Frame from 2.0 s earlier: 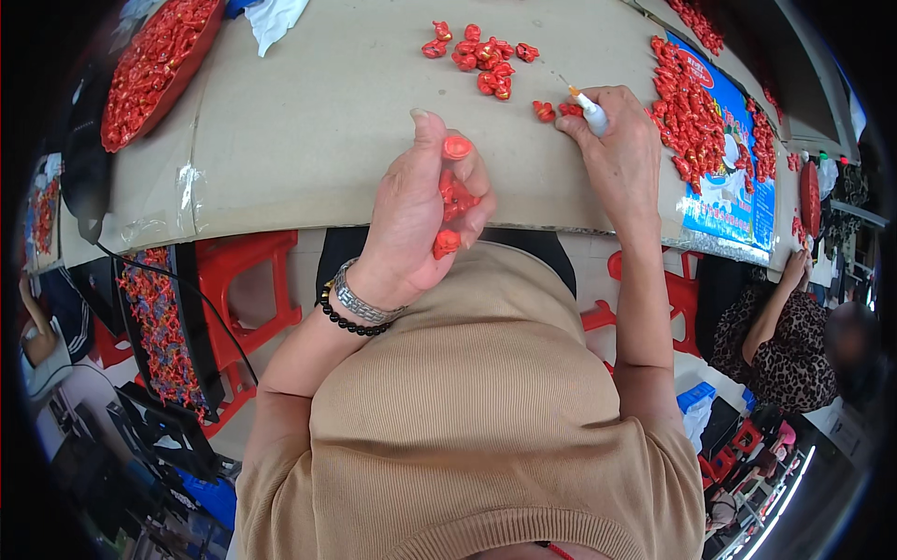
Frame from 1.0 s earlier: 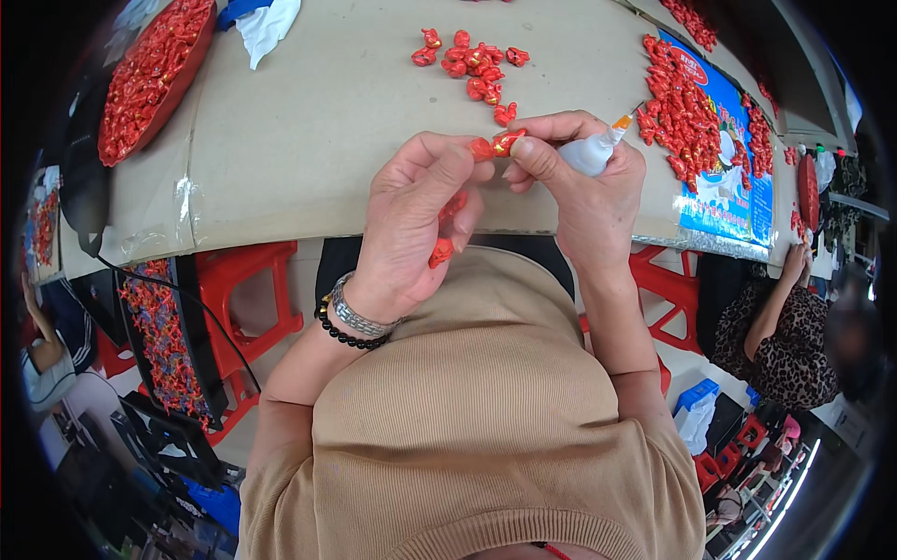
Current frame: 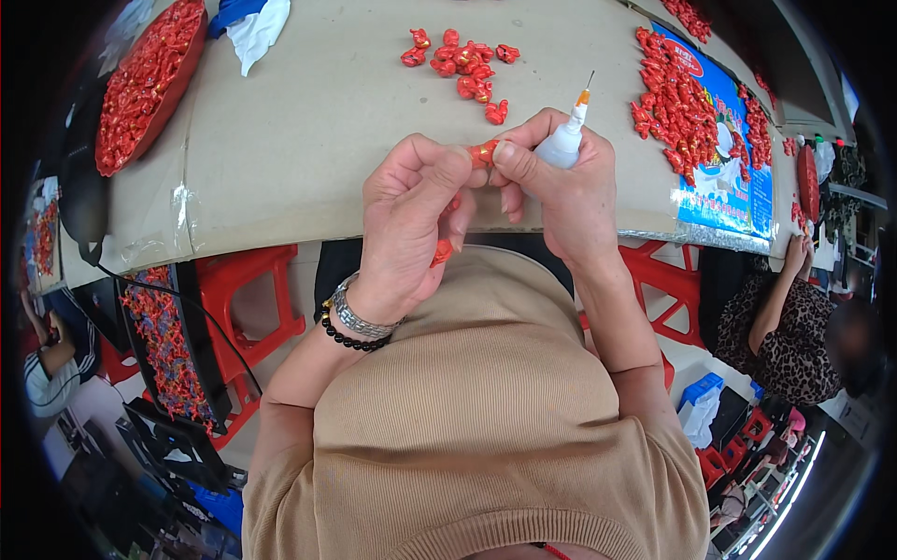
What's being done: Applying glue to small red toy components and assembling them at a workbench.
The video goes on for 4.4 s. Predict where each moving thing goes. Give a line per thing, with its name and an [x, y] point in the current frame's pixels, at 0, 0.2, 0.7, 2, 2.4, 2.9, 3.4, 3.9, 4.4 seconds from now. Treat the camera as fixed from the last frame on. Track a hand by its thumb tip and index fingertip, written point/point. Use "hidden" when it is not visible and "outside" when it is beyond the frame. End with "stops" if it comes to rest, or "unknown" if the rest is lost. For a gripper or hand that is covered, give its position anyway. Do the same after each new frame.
white glue bottle with needle tip: [562, 143] [552, 135] [554, 159] [569, 150] [564, 149] [569, 147] [565, 148] [565, 148] [667, 153]
red toy head piece: [493, 150] [488, 142] [499, 170] [519, 155] [516, 155] [521, 151] [519, 149] [513, 149] [622, 137]
red toy body piece: [478, 155] [473, 147] [491, 178] [513, 164] [510, 165] [514, 161] [511, 156] [505, 158] [604, 136]
bunch of small red toy parts: [446, 232] [440, 240] [465, 245] hidden hidden hidden hidden [470, 229] [465, 207]
left hand: [453, 148]/[457, 168] [455, 146]/[454, 164] [478, 169]/[474, 181] [491, 157]/[488, 171] [494, 157]/[491, 171] [499, 154]/[495, 169] [493, 156]/[491, 170] [493, 152]/[489, 167] [473, 126]/[503, 149]
right hand: [495, 144]/[503, 150] [489, 140]/[502, 147] [502, 161]/[518, 166] [512, 150]/[530, 157] [510, 147]/[531, 155] [515, 144]/[539, 154] [513, 143]/[533, 154] [516, 141]/[531, 150] [630, 133]/[639, 137]

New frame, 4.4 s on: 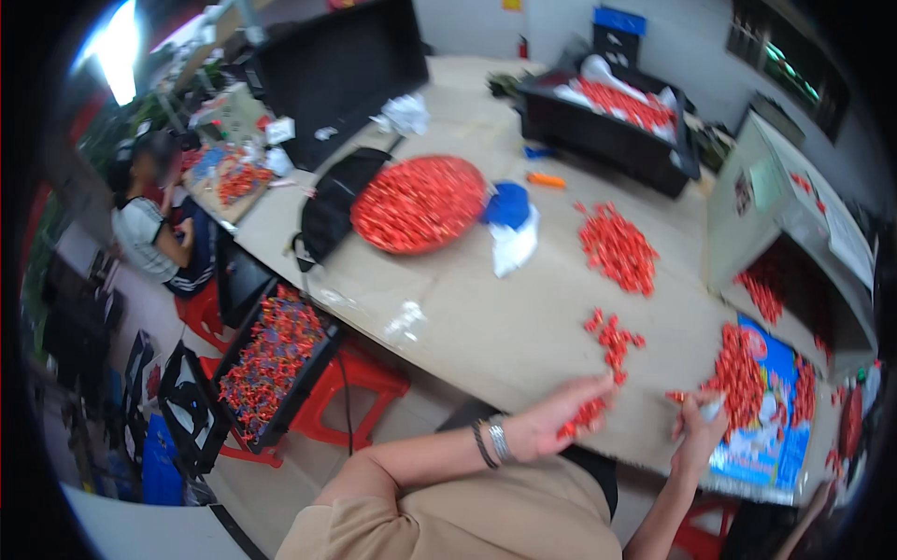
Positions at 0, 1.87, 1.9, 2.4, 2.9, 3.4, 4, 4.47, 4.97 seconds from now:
white glue bottle with needle tip: [711, 409] [662, 397] [662, 398] [644, 409] [634, 407] stops
bunch of small red toy parts: [582, 417] [558, 407] stops
left hand: [606, 373]/[615, 391] [583, 363]/[608, 368] [582, 363]/[604, 370] [574, 359]/[588, 380] stops
right hand: [691, 395]/[695, 398] [646, 405]/[665, 383] [647, 406]/[668, 385] [635, 419]/[653, 410] [628, 417]/[642, 407] [630, 419]/[640, 409] [629, 416]/[641, 406] stops

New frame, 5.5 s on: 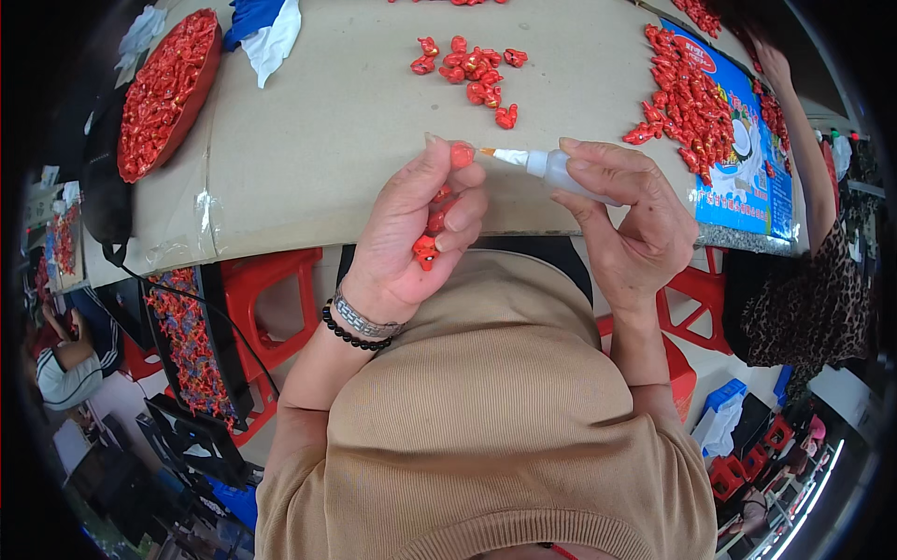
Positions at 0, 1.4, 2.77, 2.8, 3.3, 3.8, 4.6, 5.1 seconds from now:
white glue bottle with needle tip: [563, 169] [568, 175] [566, 177] [566, 177] [558, 181] [551, 183] [537, 187] [584, 142]
red toy body piece: [461, 155] [457, 150] [449, 156] [449, 156] [434, 174] [432, 180] [440, 182] [440, 179]
left hand: [423, 137]/[460, 154] [430, 140]/[450, 140] [413, 136]/[451, 157] [412, 134]/[452, 159] [405, 127]/[446, 179] [402, 128]/[441, 184] stops
right hand: [564, 186]/[581, 167] [568, 193]/[586, 175] [565, 197]/[584, 172] [564, 196]/[582, 172] [558, 199]/[571, 172] [546, 202]/[565, 177] [550, 201]/[551, 180] [569, 165]/[585, 122]

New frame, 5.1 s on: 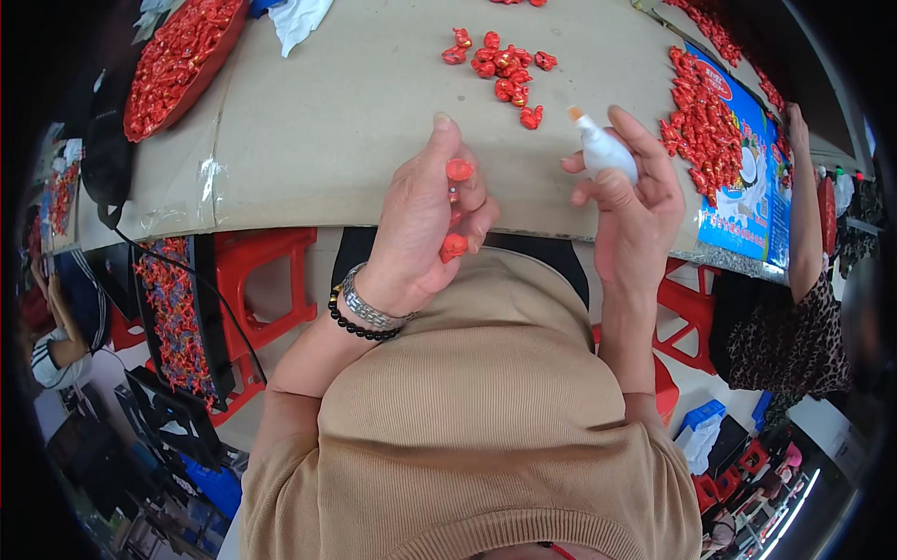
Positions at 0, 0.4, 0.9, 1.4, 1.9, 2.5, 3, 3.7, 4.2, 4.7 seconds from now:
white glue bottle with needle tip: [605, 151] [618, 132] [565, 125] [568, 192] [533, 245] [558, 258] [560, 274] [592, 173] [584, 178] [586, 177]
red toy head piece: [531, 118] [531, 118] [532, 124] [490, 166] [466, 180] [483, 191] [495, 198] [527, 158] [527, 153] [529, 139]
red toy body piece: [460, 171] [449, 177] [446, 173] [452, 167] [461, 175] [474, 186] [489, 174] [508, 159] [512, 152] [516, 138]
bunch of small red toy parts: [454, 230] [447, 233] [449, 233] [454, 240] [471, 250] [475, 251] [479, 249] [464, 228] [470, 215] [476, 196]
left hand: [434, 115]/[459, 181] [418, 117]/[448, 187] [412, 115]/[448, 182] [419, 113]/[459, 175] [438, 119]/[473, 178] [456, 129]/[469, 177] [472, 150]/[460, 190] [506, 159]/[503, 154] [508, 149]/[510, 154] [511, 147]/[511, 151]
right hand: [590, 171]/[607, 132] [571, 132]/[592, 114] [537, 132]/[555, 118] [507, 170]/[521, 156] [495, 198]/[493, 176] [501, 203]/[510, 188] [498, 215]/[514, 199] [529, 166]/[536, 146] [518, 167]/[542, 155] [518, 163]/[536, 141]

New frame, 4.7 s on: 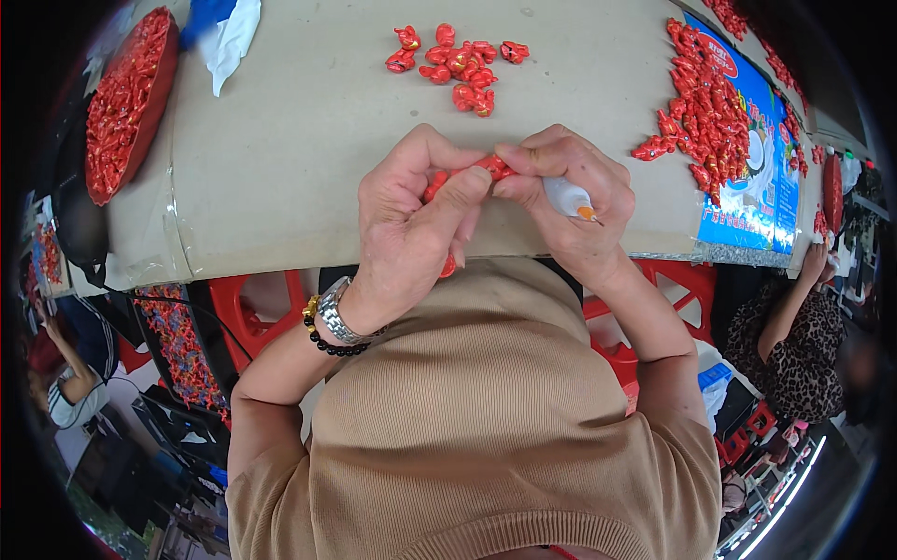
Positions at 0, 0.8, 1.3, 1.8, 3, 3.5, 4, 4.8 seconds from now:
white glue bottle with needle tip: [568, 197] [582, 207] [569, 197] [700, 139] [621, 200] [582, 207] [574, 205] [582, 202]
red toy head piece: [495, 168] [510, 181] [513, 174] [668, 110] [669, 133] stops
red toy body piece: [478, 169] [488, 176] [483, 172] [656, 108] [660, 121] stops
bunch of small red toy parts: [442, 231] [445, 230] [446, 225] [449, 239] [426, 252] stops
left hand: [477, 169]/[479, 172] [480, 183]/[482, 163] [479, 182]/[476, 150] [475, 164]/[508, 137] [430, 157]/[466, 153] [422, 155]/[468, 155] [419, 153]/[473, 159] [429, 157]/[467, 155]
right hand: [489, 183]/[506, 159] [498, 191]/[519, 165] [504, 184]/[511, 165] [672, 113]/[679, 110] [596, 214]/[640, 185] [570, 217]/[595, 196] [563, 215]/[585, 194] [575, 210]/[595, 191]

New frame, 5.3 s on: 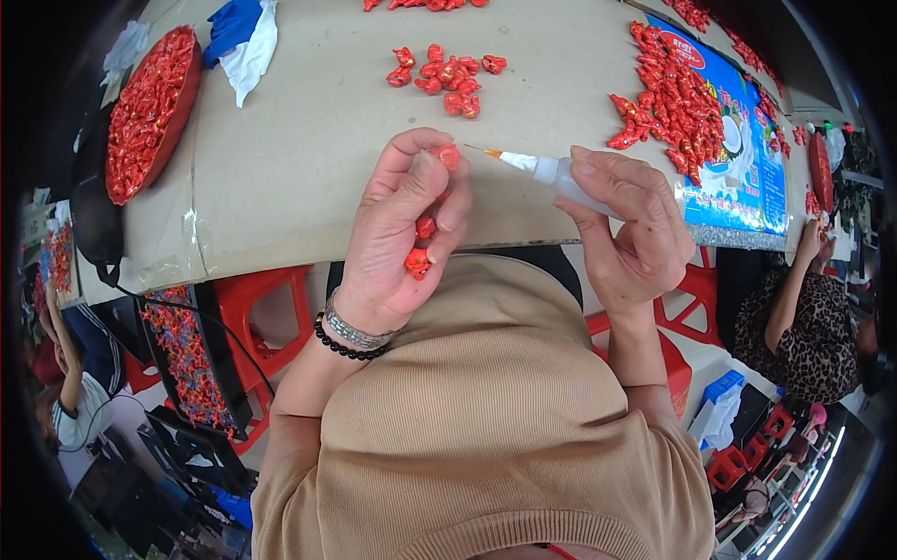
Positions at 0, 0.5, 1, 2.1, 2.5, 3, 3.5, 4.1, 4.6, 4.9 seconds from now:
white glue bottle with needle tip: [572, 181] [560, 182] [559, 188] [563, 188] [560, 181] [558, 178] [566, 181] [558, 186] [552, 188] [549, 189]
left hand: [428, 153]/[444, 140] [433, 159]/[444, 141] [427, 158]/[429, 139] [418, 150]/[434, 138] [409, 148]/[446, 138] [425, 155]/[441, 142] stops
right hand: [562, 192]/[583, 169] [556, 194]/[571, 169] [567, 196]/[570, 174] [551, 202]/[572, 175] [542, 199]/[568, 167] [547, 192]/[567, 164] [554, 195]/[575, 164] [547, 202]/[567, 172] [537, 203]/[561, 172] [534, 205]/[558, 174]

